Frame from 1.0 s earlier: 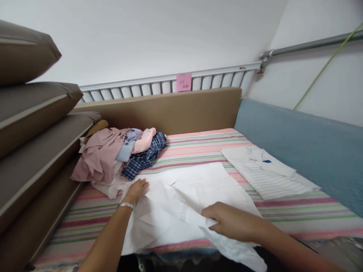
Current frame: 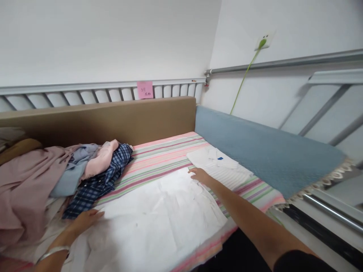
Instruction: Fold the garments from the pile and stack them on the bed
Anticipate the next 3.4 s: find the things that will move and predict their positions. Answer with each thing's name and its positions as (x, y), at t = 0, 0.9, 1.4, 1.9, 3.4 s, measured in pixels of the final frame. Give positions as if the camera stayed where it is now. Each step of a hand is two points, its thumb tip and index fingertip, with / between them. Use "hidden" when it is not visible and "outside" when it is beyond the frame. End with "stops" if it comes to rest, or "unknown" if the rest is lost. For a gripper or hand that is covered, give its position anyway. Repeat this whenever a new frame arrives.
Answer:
plain white shirt: (150, 223) (156, 228) (160, 228) (183, 216) (129, 250)
left hand: (101, 214)/(100, 220) (152, 208)/(144, 197) (166, 207)/(159, 196) (184, 208)/(176, 194) outside
right hand: (192, 178)/(187, 174) (192, 181)/(199, 188) (193, 183)/(192, 182) (209, 172)/(208, 173) (95, 243)/(99, 240)

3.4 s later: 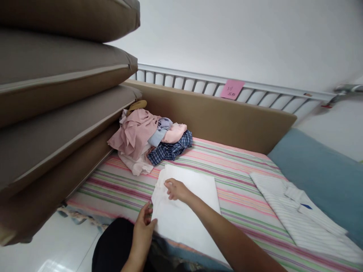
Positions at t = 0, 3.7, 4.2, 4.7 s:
plain white shirt: (187, 206) (182, 226) (276, 252) outside
right hand: (167, 183)/(166, 183) (205, 206)/(201, 202) (297, 258)/(279, 243) outside

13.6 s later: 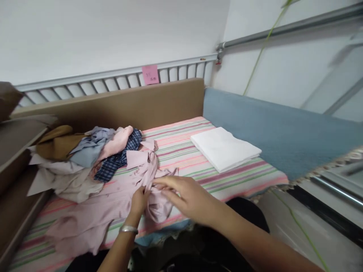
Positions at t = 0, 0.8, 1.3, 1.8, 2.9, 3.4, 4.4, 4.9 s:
pink pinstriped shirt: (116, 202) (118, 214) (110, 220) (118, 235) (117, 230) (104, 219) (127, 150) (140, 162)
right hand: (168, 194)/(159, 185) (156, 216)/(156, 215) (154, 191)/(156, 194) (151, 202)/(151, 194) (161, 200)/(155, 202) (169, 159)/(163, 159) (218, 8)/(207, 27) (210, 66)/(211, 75)

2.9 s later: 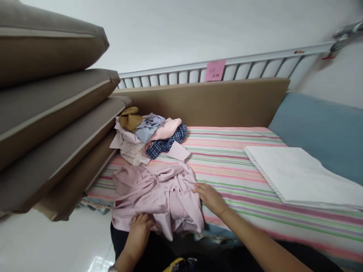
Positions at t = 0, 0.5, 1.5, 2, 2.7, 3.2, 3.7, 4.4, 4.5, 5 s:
pink pinstriped shirt: (158, 196) (171, 180) (218, 131) (225, 146) (229, 70) (202, 173) (203, 178) (204, 175) (203, 175) (205, 170)
left hand: (149, 225)/(157, 227) (117, 175)/(120, 171) (140, 70)/(136, 77) (142, 82)/(138, 89) (146, 51)/(138, 54) (165, 188)/(167, 186) (162, 195)/(165, 192) (183, 205)/(188, 203) (180, 199)/(184, 202) (178, 189)/(179, 189)
right hand: (199, 194)/(192, 192) (235, 157)/(226, 154) outside outside outside (250, 202)/(242, 199) (253, 216)/(244, 209) (231, 224)/(220, 210) (230, 228)/(222, 212) (244, 207)/(234, 202)

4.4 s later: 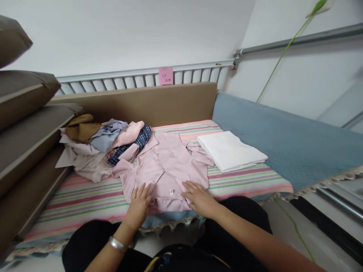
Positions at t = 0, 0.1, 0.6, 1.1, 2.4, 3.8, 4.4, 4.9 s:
left hand: (151, 205)/(155, 201) (147, 200)/(151, 201) (143, 191)/(145, 191) (143, 202)/(148, 199) (177, 201)/(183, 194) (186, 208)/(190, 197) (192, 205)/(196, 205) (133, 206)/(134, 208)
right hand: (189, 205)/(181, 196) (189, 208)/(183, 197) (196, 187)/(190, 185) (192, 196)/(192, 191) (198, 185)/(199, 181) (188, 181)/(187, 182) (192, 180)/(190, 175) (168, 205)/(163, 196)

